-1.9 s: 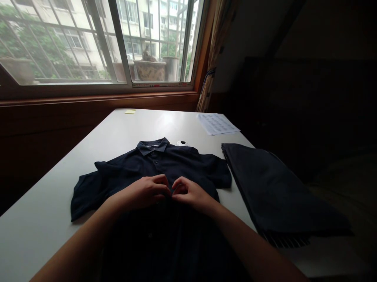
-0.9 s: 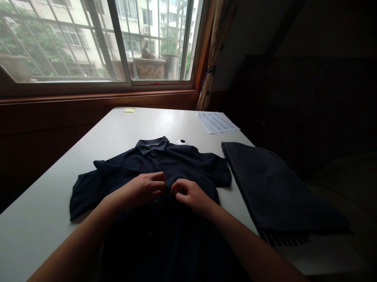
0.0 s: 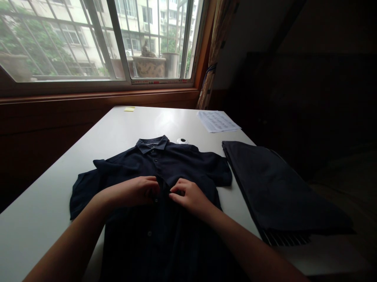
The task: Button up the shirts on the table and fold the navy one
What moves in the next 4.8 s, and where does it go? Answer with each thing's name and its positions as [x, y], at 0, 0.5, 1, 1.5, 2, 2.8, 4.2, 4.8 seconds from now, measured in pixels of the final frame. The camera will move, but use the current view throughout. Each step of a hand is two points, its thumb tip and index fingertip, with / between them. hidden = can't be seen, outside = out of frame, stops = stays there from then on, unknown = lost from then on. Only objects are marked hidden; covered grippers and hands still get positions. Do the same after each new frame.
left hand: [151, 201]/[159, 199] [156, 199]/[157, 204] [160, 195]/[159, 198] [154, 201]/[158, 201] [158, 198]/[156, 203] [162, 198]/[165, 199] [156, 199]/[159, 194] [167, 198]/[165, 196]

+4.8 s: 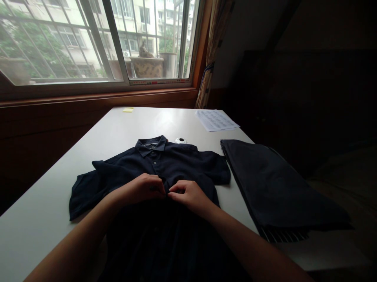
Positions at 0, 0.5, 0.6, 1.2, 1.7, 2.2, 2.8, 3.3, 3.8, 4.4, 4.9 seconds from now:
left hand: [165, 197]/[164, 196] [165, 195]/[164, 195] [164, 195]/[164, 194] [164, 195]/[170, 188] [165, 194]/[165, 194] [165, 192]/[165, 194] [166, 191]/[167, 193] [165, 189]/[167, 192] stops

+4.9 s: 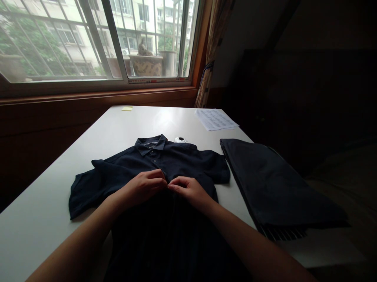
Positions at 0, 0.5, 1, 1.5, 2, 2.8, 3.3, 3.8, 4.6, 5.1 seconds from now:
left hand: [163, 187]/[167, 191] [163, 189]/[166, 191] [165, 191]/[167, 194] [164, 190]/[167, 193] [164, 187]/[166, 189] [164, 190]/[168, 190] [164, 188]/[168, 189] [162, 185]/[166, 184] [139, 165]/[140, 161] [139, 161]/[138, 152]
right hand: [170, 187]/[168, 189] [170, 187]/[169, 188] [169, 191]/[171, 190] [170, 190]/[172, 190] [170, 184]/[170, 185] [172, 188]/[173, 178] [171, 188]/[173, 178] [172, 188]/[173, 178] [184, 178]/[181, 174] [186, 171]/[185, 162]

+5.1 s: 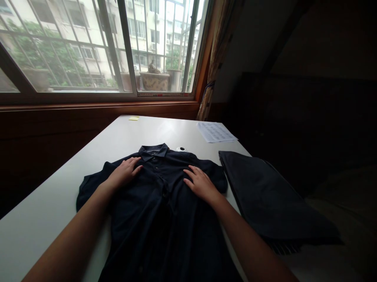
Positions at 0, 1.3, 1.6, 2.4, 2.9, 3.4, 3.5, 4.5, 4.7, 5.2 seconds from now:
navy short-sleeved button-up shirt: [164, 199] [163, 186] [163, 185] [163, 189] [163, 189] [163, 191] stops
left hand: [142, 167]/[141, 159] [150, 151]/[150, 146] [152, 159]/[155, 155] [154, 182]/[156, 181] [157, 185]/[162, 182] [162, 194]/[166, 188] [162, 193]/[167, 185] [161, 191]/[168, 189] [161, 192]/[167, 189] [161, 195]/[165, 195]
right hand: [185, 180]/[185, 170] [187, 160]/[187, 153] [189, 159]/[188, 154] [156, 277]/[150, 251] [182, 260]/[181, 250] [172, 210]/[172, 206] [172, 206]/[169, 199] [177, 202]/[175, 195] stops

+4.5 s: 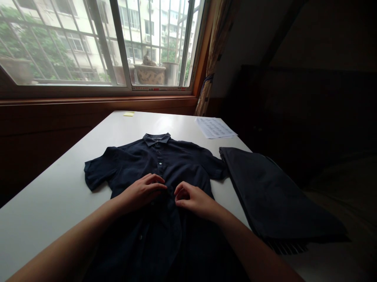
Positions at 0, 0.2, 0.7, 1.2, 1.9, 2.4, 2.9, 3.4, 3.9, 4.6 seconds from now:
left hand: [160, 192]/[167, 189] [160, 194]/[167, 190] [160, 197]/[165, 196] [159, 197]/[162, 200] [160, 196]/[160, 199] [149, 203]/[153, 201] [151, 204]/[153, 207] [155, 203]/[158, 203] [152, 204]/[156, 204] [155, 203]/[153, 209]
right hand: [178, 204]/[175, 196] [176, 205]/[175, 196] [174, 205]/[173, 198] [177, 204]/[169, 200] [166, 207]/[165, 205] [169, 205]/[165, 203] stops

